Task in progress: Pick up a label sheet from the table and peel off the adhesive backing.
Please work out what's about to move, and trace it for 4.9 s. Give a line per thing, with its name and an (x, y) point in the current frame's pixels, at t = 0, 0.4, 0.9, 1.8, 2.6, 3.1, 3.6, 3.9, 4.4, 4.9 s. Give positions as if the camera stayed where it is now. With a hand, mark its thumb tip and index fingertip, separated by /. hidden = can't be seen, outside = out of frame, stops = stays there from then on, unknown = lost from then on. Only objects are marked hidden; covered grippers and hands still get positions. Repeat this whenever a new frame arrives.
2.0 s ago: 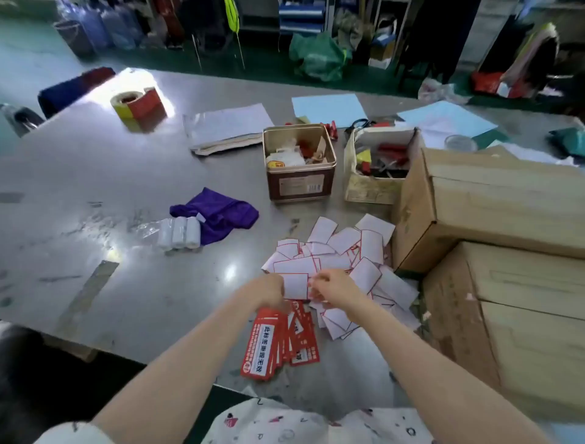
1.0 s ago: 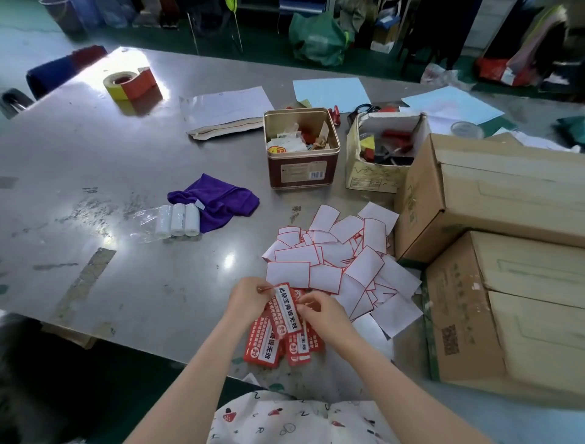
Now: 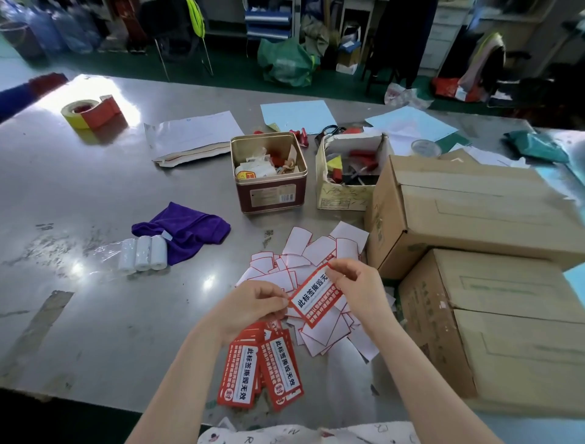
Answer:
red and white label sticker: (316, 296) (310, 258) (302, 271) (304, 276) (303, 280) (303, 279) (306, 274) (308, 277) (309, 245) (320, 271)
white red-edged backing paper: hidden hidden hidden hidden hidden hidden hidden hidden (297, 264) (297, 284)
left hand: (288, 298)/(291, 305) (291, 272)/(298, 272) (298, 271)/(304, 271) (302, 263)/(310, 266) (300, 263)/(309, 266) (300, 261)/(309, 264) (304, 259)/(312, 260) (308, 265)/(313, 266) (285, 256)/(295, 256) (286, 272)/(300, 273)
right hand: (329, 267)/(326, 261) (300, 275)/(298, 259) (304, 273)/(298, 268) (309, 267)/(302, 260) (308, 266)/(302, 262) (310, 270)/(302, 263) (308, 264)/(302, 258) (311, 263)/(304, 265) (321, 254)/(309, 262) (332, 249)/(319, 261)

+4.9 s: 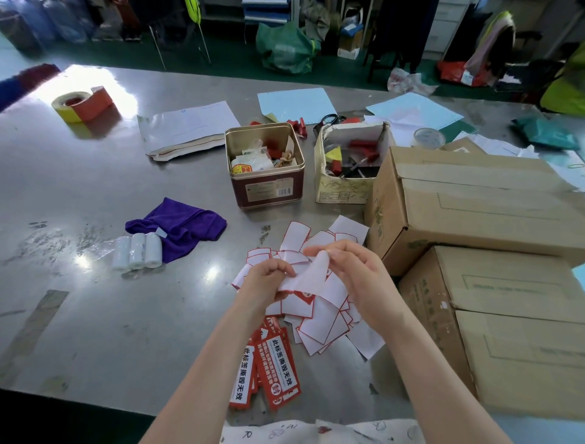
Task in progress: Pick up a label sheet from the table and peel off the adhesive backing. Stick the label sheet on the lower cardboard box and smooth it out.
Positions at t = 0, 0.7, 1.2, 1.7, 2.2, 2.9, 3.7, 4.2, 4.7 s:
red and white label sticker: (315, 272) (335, 258) (356, 285) (475, 312) (507, 289) (503, 313) (495, 313) stops
white red-edged backing paper: (292, 284) (290, 298) (293, 304) stops
left hand: (282, 271)/(295, 272) (281, 274)/(284, 297) (326, 264)/(335, 262) (426, 282)/(421, 294) (452, 278)/(465, 280) (449, 297)/(458, 303) (446, 298)/(443, 321) (434, 284)/(418, 291) (437, 312)/(430, 319)
right hand: (327, 250)/(314, 262) (344, 243)/(339, 247) (351, 255)/(352, 260) (462, 262)/(456, 266) (528, 272)/(503, 295) (517, 297)/(509, 303) (512, 300)/(506, 308) stops

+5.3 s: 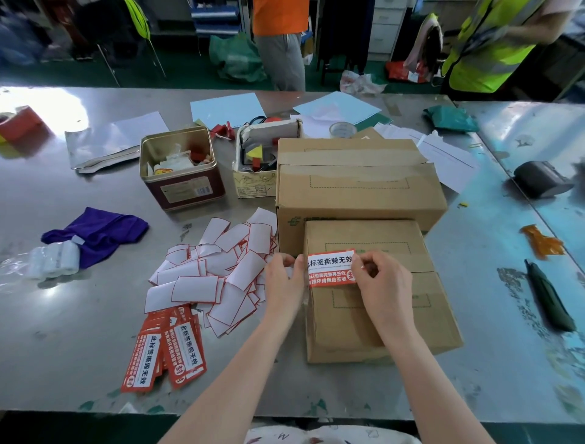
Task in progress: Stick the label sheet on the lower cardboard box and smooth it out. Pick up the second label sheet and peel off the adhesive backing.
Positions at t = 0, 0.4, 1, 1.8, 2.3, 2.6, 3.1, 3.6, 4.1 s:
red and white label sticker: (331, 268) (330, 269) (336, 269) (309, 269) stops
red and white label sticker: (185, 351) (185, 351) (185, 351) (185, 351) (185, 351) (174, 354) (174, 291) (204, 277) (210, 271)
left hand: (301, 255)/(297, 262) (309, 273)/(312, 261) (344, 285)/(343, 270) (258, 277)/(266, 261) (178, 333)/(184, 315) (176, 338)/(180, 312) (171, 294)/(174, 295) (183, 277)/(191, 280) (195, 280)/(202, 285)
right hand: (356, 257)/(354, 267) (355, 260)/(354, 269) (386, 244)/(378, 256) (303, 248)/(296, 246) (195, 303)/(194, 305) (192, 322)/(189, 329) (197, 298)/(217, 288) (234, 272)/(230, 259) (237, 262)/(234, 250)

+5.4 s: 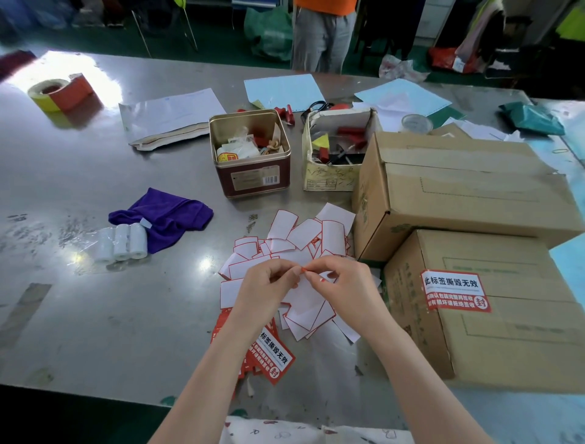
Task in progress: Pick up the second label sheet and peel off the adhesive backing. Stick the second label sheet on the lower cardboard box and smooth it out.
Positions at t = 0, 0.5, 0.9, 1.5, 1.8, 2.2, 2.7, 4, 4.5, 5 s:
red and white label sticker: (303, 286) (306, 286) (308, 288) (319, 273) (330, 271) (337, 267) (333, 281) (532, 247) outside outside
white red-edged backing paper: hidden hidden hidden (296, 276) (300, 283) (297, 289) (305, 294) stops
left hand: (297, 262)/(304, 267) (303, 262)/(308, 267) (307, 267)/(313, 270) (286, 273)/(290, 273) (283, 282)/(291, 278) (278, 284)/(283, 273) (306, 262)/(312, 255) (429, 235)/(434, 228) (488, 244)/(491, 252) (460, 279)/(456, 265)
right hand: (305, 271)/(299, 264) (309, 269)/(302, 265) (311, 268)/(305, 269) (336, 257)/(323, 263) (348, 250)/(332, 255) (354, 246)/(347, 249) (335, 263)/(343, 268) (470, 232)/(489, 191) (560, 258)/(550, 284) outside

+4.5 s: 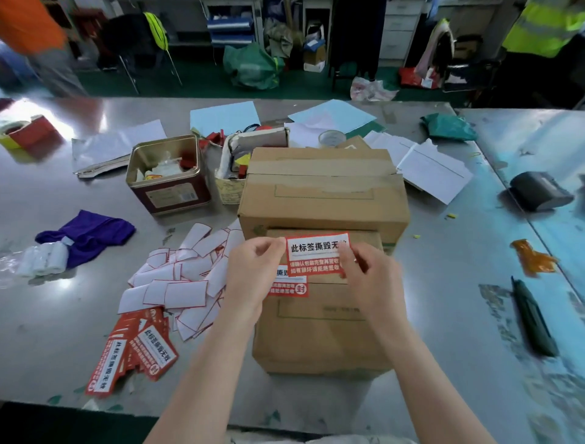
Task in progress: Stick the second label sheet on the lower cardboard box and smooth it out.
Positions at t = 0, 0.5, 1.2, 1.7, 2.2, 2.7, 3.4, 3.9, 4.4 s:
red and white label sticker: (318, 255) (354, 268) (326, 272) (327, 276) (327, 277) (328, 278) (331, 280) stops
left hand: (280, 235)/(291, 242) (284, 269)/(287, 258) (286, 274)/(289, 261) (293, 274)/(290, 260) (302, 266)/(288, 265) (304, 280)/(290, 276) (305, 282)/(291, 280) (319, 286)/(299, 262) (379, 329)/(352, 264)
right hand: (343, 243)/(347, 268) (379, 257)/(383, 290) (352, 256)/(359, 287) (352, 260)/(363, 291) (349, 262)/(358, 290) (348, 263)/(359, 291) (353, 258)/(377, 294) (393, 256)/(381, 284) (413, 261)/(394, 278)

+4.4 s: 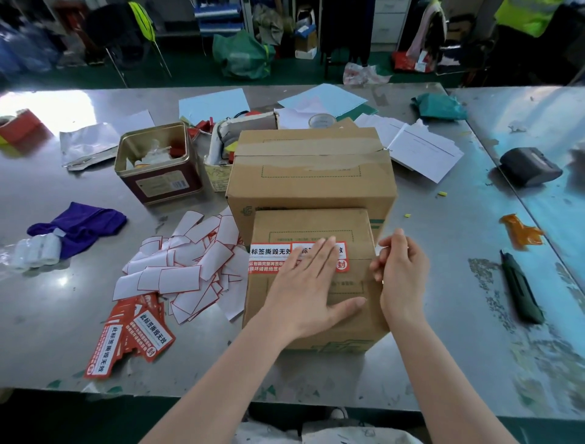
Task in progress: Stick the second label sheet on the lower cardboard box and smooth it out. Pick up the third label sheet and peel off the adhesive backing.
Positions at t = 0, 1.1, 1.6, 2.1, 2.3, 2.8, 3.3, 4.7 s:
red and white label sticker: (322, 257) (308, 255) stops
red and white label sticker: (149, 332) (149, 332) (149, 332) (149, 332) (149, 332) (146, 335) (146, 331) (149, 292)
left hand: (364, 297)/(338, 238) (273, 259)/(273, 262) (156, 262)/(166, 260) (126, 311)/(139, 302) (140, 319)/(143, 299) (137, 316)/(146, 294) (140, 313)/(148, 299) (120, 293)/(127, 299)
right hand: (398, 231)/(379, 249) (312, 240)/(312, 247) (201, 250)/(205, 260) (152, 303)/(154, 310) (156, 317)/(159, 317) (151, 329)/(159, 324) (151, 318)/(150, 320) (171, 264)/(175, 267)

